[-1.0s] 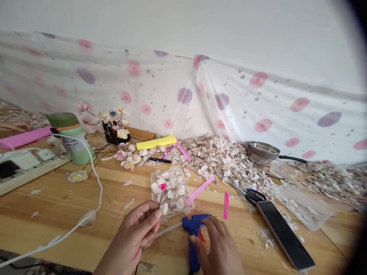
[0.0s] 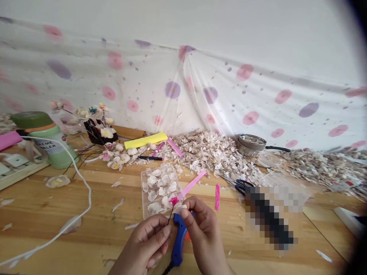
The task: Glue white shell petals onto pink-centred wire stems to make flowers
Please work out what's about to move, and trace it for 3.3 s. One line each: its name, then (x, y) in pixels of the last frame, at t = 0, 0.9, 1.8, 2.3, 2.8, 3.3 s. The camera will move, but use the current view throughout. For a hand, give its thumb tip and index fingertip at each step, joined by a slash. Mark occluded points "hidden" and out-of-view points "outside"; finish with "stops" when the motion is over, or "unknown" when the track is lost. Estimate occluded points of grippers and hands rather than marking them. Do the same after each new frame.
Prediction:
wire stem with pink flower centre: (174, 202) (175, 203) (176, 203) (175, 203) (176, 204) (153, 191)
left hand: (172, 224)/(170, 234) (172, 225)/(172, 234) (174, 226)/(171, 237) (173, 226)/(171, 237) (172, 224)/(169, 236) (152, 216)/(154, 214)
right hand: (181, 208)/(182, 215) (183, 207)/(179, 215) (180, 208)/(179, 212) (181, 207)/(180, 215) (182, 209)/(182, 208) (188, 213)/(186, 222)

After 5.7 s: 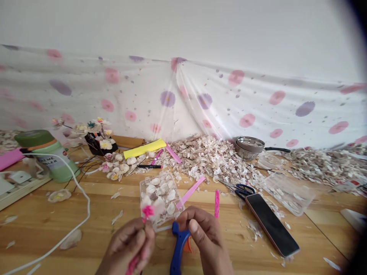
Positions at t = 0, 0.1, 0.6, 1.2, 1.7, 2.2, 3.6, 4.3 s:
wire stem with pink flower centre: (148, 212) (113, 195) (112, 175) (105, 166) (110, 171) (114, 171) (117, 173) (118, 172)
left hand: (143, 228)/(148, 238) (118, 218)/(122, 223) (116, 194)/(117, 196) (106, 185)/(109, 185) (113, 186)/(115, 188) (116, 186)/(118, 189) stops
right hand: (188, 223)/(178, 224) (183, 219)/(180, 225) (175, 220)/(179, 228) (171, 220)/(165, 228) (163, 225)/(154, 228) (163, 197)/(163, 201) (168, 186)/(165, 188) (159, 191)/(152, 193)

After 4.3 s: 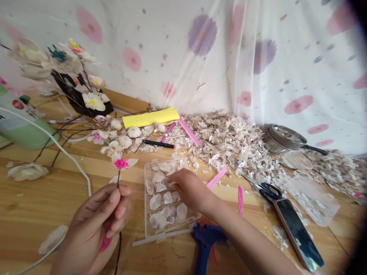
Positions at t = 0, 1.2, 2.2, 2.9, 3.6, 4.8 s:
wire stem with pink flower centre: (120, 164) (124, 163) (126, 164) stops
left hand: (124, 195)/(126, 194) (126, 191)/(129, 192) (130, 192)/(132, 191) stops
right hand: (176, 184)/(167, 184) (172, 173)/(170, 177) (181, 172)/(178, 177) (180, 181)/(179, 186) (184, 179)/(181, 182) (188, 166)/(182, 169)

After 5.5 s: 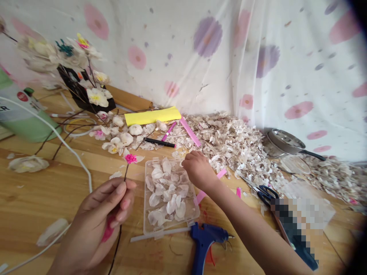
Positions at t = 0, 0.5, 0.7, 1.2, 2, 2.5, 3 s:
right hand: (188, 165)/(186, 172) (200, 200)/(199, 205) (193, 203)/(200, 214) (181, 180)/(180, 184) (184, 176)/(181, 181) (184, 196)/(184, 207) outside/(199, 274)

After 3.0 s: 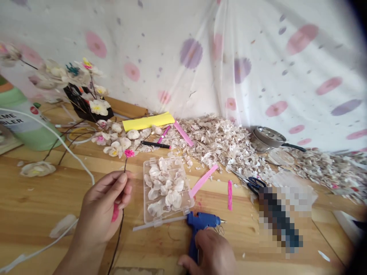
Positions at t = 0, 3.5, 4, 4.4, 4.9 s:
blue hot glue gun: (201, 225) hidden (213, 222) (209, 232) (208, 240)
wire stem with pink flower centre: (129, 154) (155, 235) (119, 209) (90, 188) (53, 161)
left hand: (134, 177)/(133, 175) outside/(164, 262) unknown

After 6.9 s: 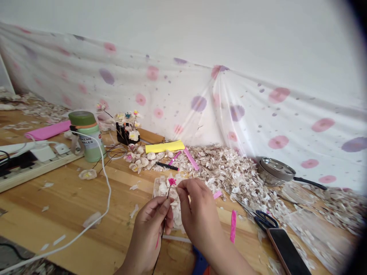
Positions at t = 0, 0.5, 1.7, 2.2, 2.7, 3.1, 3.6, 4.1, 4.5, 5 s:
wire stem with pink flower centre: (171, 182) (172, 183) (176, 184) (176, 186) (175, 186) (162, 184) (143, 173) (135, 175) (137, 176) (141, 176)
left hand: (174, 200)/(173, 206) (174, 199)/(174, 204) (176, 202)/(175, 213) (176, 202)/(176, 211) (175, 204)/(175, 210) (165, 201)/(164, 202) (148, 194)/(147, 193) (141, 197)/(139, 195) (141, 198)/(141, 196) (145, 196)/(144, 197)
right hand: (180, 187)/(178, 198) (182, 187)/(178, 197) (181, 185)/(180, 196) (181, 187)/(180, 191) (183, 191)/(184, 184) (185, 218)/(177, 208) (194, 204)/(190, 215) (189, 198)/(188, 207) (186, 193)/(186, 201) (187, 197)/(186, 205)

